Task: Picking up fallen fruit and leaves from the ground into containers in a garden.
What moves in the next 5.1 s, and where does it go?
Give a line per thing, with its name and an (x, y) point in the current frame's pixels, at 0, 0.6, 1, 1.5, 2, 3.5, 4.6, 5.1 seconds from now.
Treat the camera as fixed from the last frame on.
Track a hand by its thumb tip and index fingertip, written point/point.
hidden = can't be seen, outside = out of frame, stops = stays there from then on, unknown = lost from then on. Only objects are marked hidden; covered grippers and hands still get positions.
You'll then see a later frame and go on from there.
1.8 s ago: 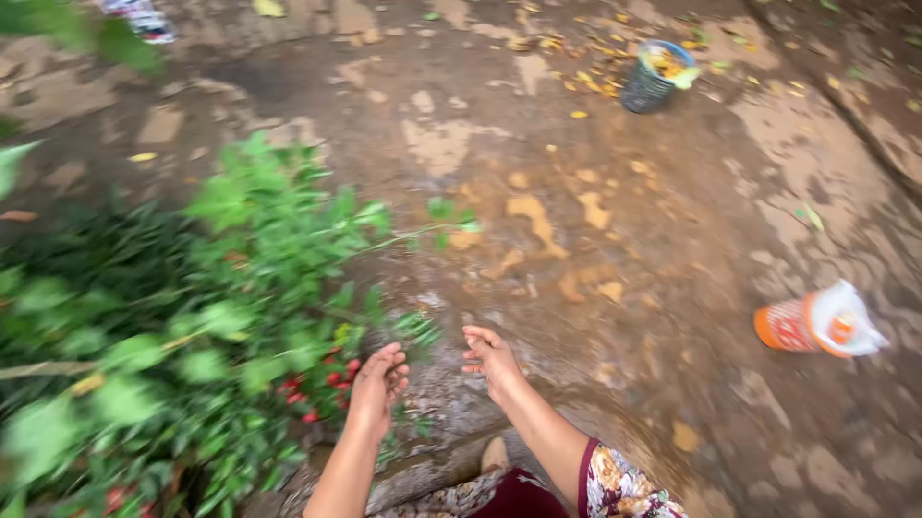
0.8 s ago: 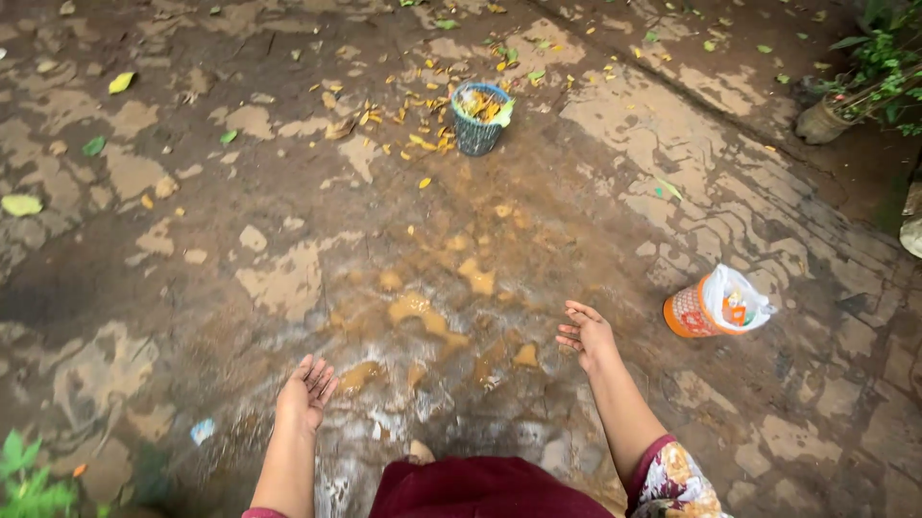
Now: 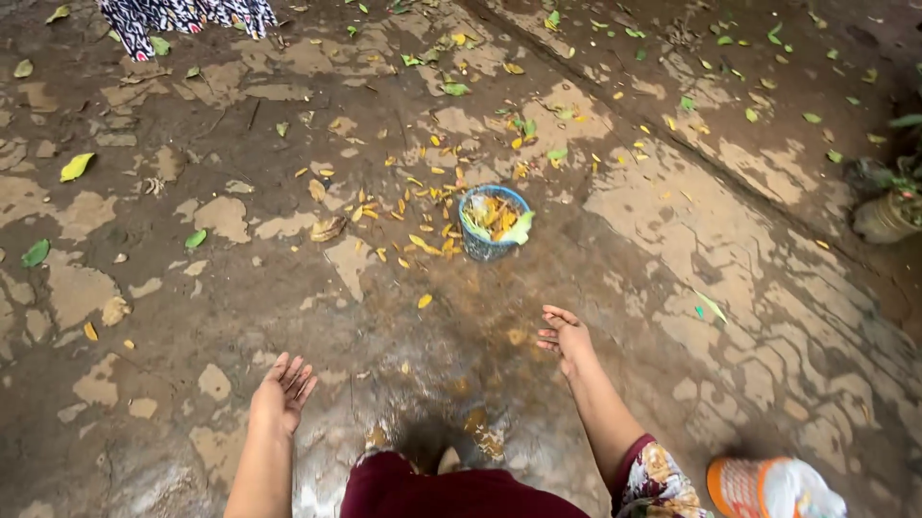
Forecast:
left hand: (280, 365)/(287, 353) (288, 145)/(297, 145) (326, 56)/(333, 58) outside/(318, 6) outside outside outside outside
right hand: (550, 317)/(544, 308) (478, 151)/(475, 147) (475, 82)/(474, 82) outside outside outside outside outside

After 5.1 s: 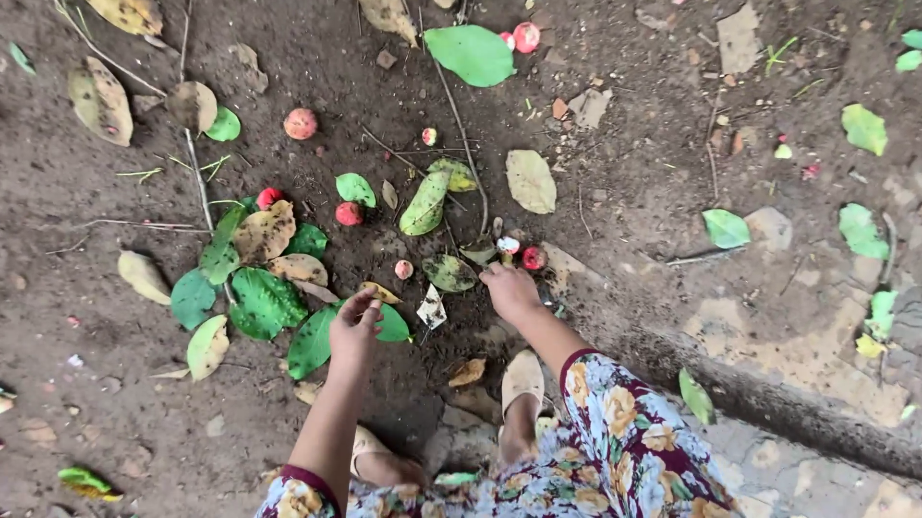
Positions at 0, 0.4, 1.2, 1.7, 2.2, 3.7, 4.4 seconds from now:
dirty dark red rose apple: (349, 214) (349, 214) (350, 216) (360, 236) hidden hidden (363, 232)
bruised red rose apple: (533, 258) (533, 258) (533, 258) (533, 258) (533, 258) (377, 261) (349, 272)
half-eaten red and white rose apple: (507, 245) (507, 245) (507, 245) (489, 250) (543, 236) (373, 248) (338, 253)
left hand: (377, 304)/(374, 291) (399, 283)/(394, 265) (366, 235)/(337, 208) (375, 259)/(348, 228) (384, 256)/(347, 261) (340, 228)/(388, 220) (321, 239)/(345, 225)
right hand: (500, 285)/(484, 278) (500, 278)/(491, 266) (519, 219)/(507, 211) (504, 257)/(490, 237) (541, 224)/(546, 220) (379, 276)/(357, 233) (496, 203)/(501, 203)

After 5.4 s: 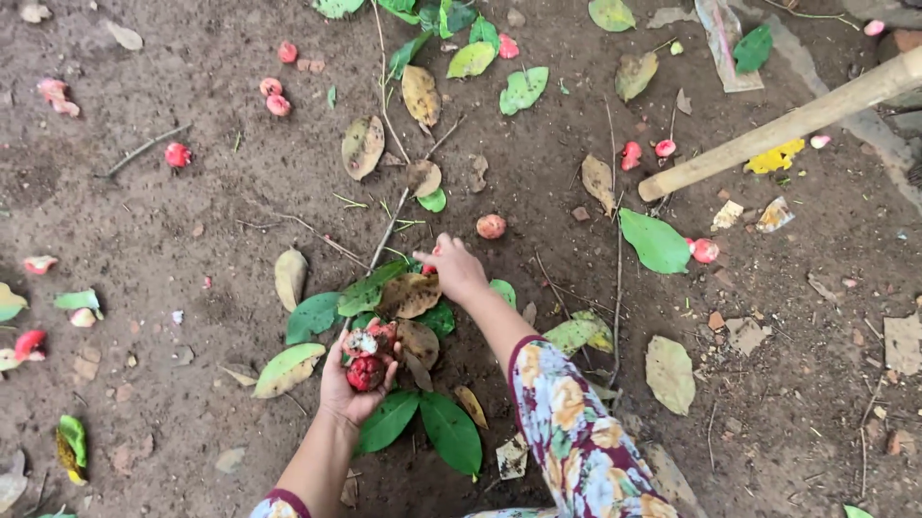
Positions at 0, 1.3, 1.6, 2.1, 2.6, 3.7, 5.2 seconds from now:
large blotchy peach-colored rose apple: (491, 226) (491, 226) (491, 226) (491, 226) (489, 222) (513, 361) (490, 340)
bright red rose apple: (429, 268) (413, 313) (437, 310) (426, 307) (398, 325) (469, 308) (495, 312)
dirty dark red rose apple: (380, 331) hidden hidden (442, 289) (413, 307) (477, 293) (514, 306)
bruised red rose apple: (364, 373) (410, 334) (427, 333) (415, 328) (391, 349) (457, 331) (479, 339)
half-eaten red and white rose apple: (362, 344) hidden (422, 302) (411, 296) (382, 317) (452, 301) hidden
left hand: (344, 329)/(375, 317) (397, 288)/(431, 280) (408, 290)/(445, 283) (398, 289)/(432, 276) (370, 308)/(403, 293) (436, 291)/(466, 278) (472, 297)/(514, 303)
right hand: (440, 261)/(416, 254) (421, 338)/(397, 321) (454, 340)/(425, 311) (435, 348)/(426, 333) (483, 261)/(481, 216) (515, 374)/(515, 367) (621, 308)/(629, 285)

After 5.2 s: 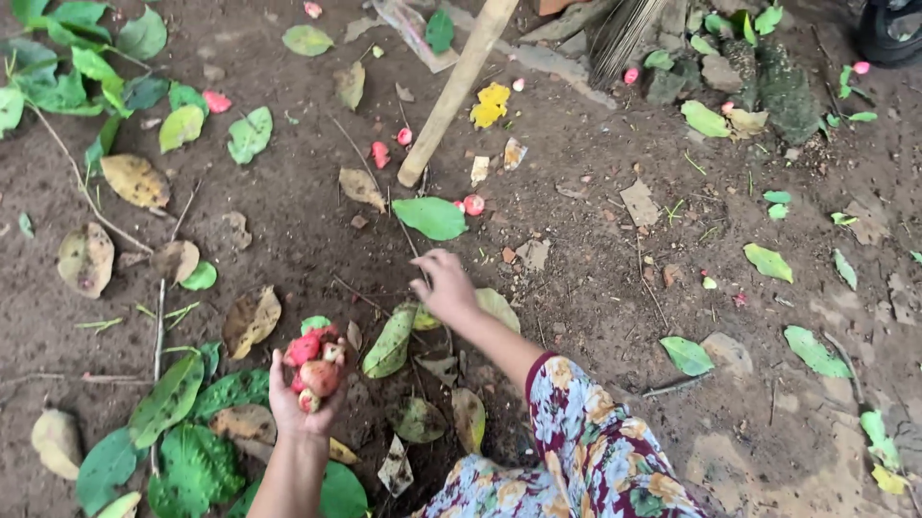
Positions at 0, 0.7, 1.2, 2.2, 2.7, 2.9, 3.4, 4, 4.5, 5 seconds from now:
large blotchy peach-colored rose apple: (318, 377) (270, 407) (294, 376) (358, 324) (704, 179) (765, 108) outside outside outside outside
bright red rose apple: (303, 350) (247, 384) (274, 353) (338, 289) (627, 151) (687, 95) outside outside outside (626, 7)
dirty dark red rose apple: (323, 334) (269, 360) (296, 333) (373, 276) (659, 146) (717, 93) outside outside outside (631, 10)
pink-red rose apple: (473, 204) hidden hidden (574, 329) (915, 336) outside (856, 94) hidden hidden hidden
left hand: (274, 349)/(322, 332) (216, 387)/(253, 356) (245, 352)/(282, 325) (308, 279)/(355, 261) (594, 128)/(641, 121) (658, 77)/(710, 78) outside outside outside outside/(623, 0)
right hand: (413, 286)/(411, 263) (460, 227)/(444, 205) (451, 261)/(451, 252) (592, 293)/(575, 288) (909, 288)/(877, 282) outside/(914, 242) (849, 74)/(835, 78) (785, 71)/(784, 75) (733, 102)/(737, 103) (703, 108)/(710, 107)

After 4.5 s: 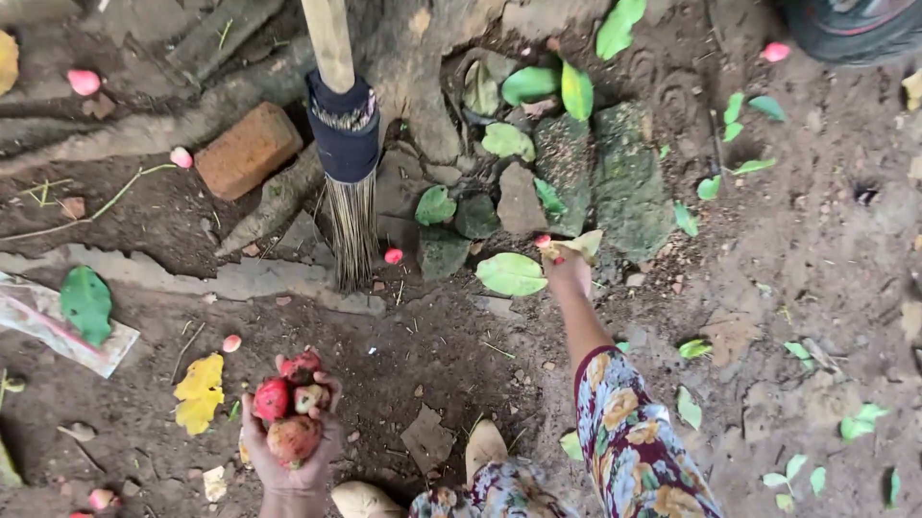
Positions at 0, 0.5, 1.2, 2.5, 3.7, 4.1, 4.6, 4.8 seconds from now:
large blotchy peach-colored rose apple: (294, 439) (285, 421) (223, 497) (184, 506) hidden hidden hidden hidden
bright red rose apple: (271, 399) (262, 388) (197, 464) (154, 478) hidden hidden hidden hidden
dirty dark red rose apple: (298, 368) (285, 360) (221, 428) (178, 441) hidden hidden hidden hidden
small crimson rose apple: (393, 256) (393, 256) (398, 257) (253, 334) hidden hidden hidden hidden
small cream and pink rose apple: (232, 342) (232, 342) (232, 342) (253, 353) hidden hidden hidden hidden
left hand: (241, 393)/(277, 354) (234, 386)/(266, 351) (164, 468)/(197, 425) (125, 485)/(151, 441) unknown
right hand: (543, 264)/(553, 252) (513, 261)/(524, 254) (391, 282)/(395, 254) (259, 361)/(245, 349) unknown

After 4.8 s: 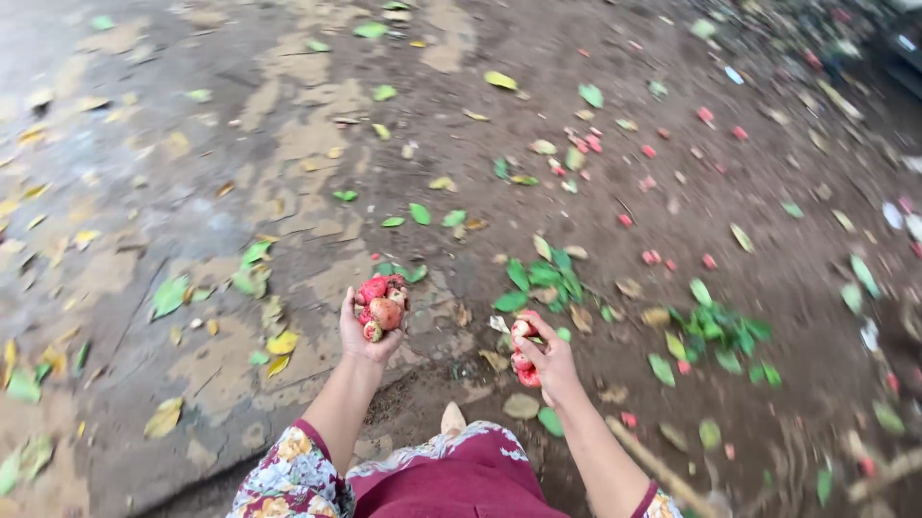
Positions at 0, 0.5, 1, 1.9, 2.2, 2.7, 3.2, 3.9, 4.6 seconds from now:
large blotchy peach-colored rose apple: (385, 312) (230, 300) (51, 243) outside outside outside outside outside outside
bright red rose apple: (373, 291) (203, 293) (17, 240) outside outside outside outside outside outside
bruised red rose apple: hidden hidden (36, 263) outside outside hidden hidden hidden hidden
pink-red rose apple: (529, 376) (396, 268) (194, 172) outside outside outside outside outside outside
small cream and pink rose apple: (520, 328) (345, 223) (88, 111) outside outside outside outside outside outside
left hand: (351, 286)/(382, 277) (176, 306)/(208, 277) outside/(19, 230) outside outside outside outside outside outside
right hand: (519, 342)/(519, 320) (371, 243)/(367, 226) (160, 149)/(158, 139) outside outside outside outside outside outside

